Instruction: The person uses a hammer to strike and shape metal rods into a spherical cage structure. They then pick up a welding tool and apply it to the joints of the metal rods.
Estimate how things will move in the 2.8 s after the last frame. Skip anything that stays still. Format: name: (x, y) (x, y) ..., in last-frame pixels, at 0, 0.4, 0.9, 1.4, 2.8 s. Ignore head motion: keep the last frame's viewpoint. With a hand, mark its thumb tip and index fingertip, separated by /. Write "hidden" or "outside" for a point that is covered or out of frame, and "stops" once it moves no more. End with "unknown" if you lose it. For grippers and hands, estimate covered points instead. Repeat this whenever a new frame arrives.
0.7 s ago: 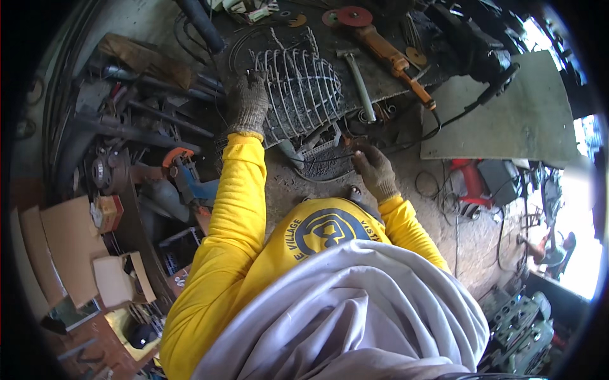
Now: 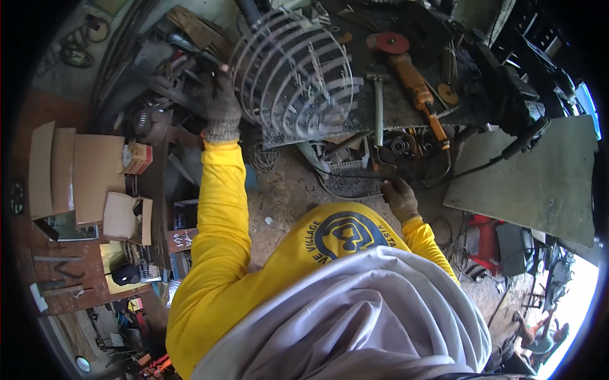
metal rod cage: (293, 76) (276, 117) (280, 120) (282, 116) (287, 108)
left hand: (233, 80)/(223, 67) (187, 115)/(197, 109) (209, 102)/(213, 101) (242, 87)/(241, 89) (279, 51)/(274, 51)
right hand: (384, 183)/(383, 183) (372, 184)/(371, 181) (370, 189)/(370, 187) (360, 190)/(360, 190) (334, 176)/(336, 178)

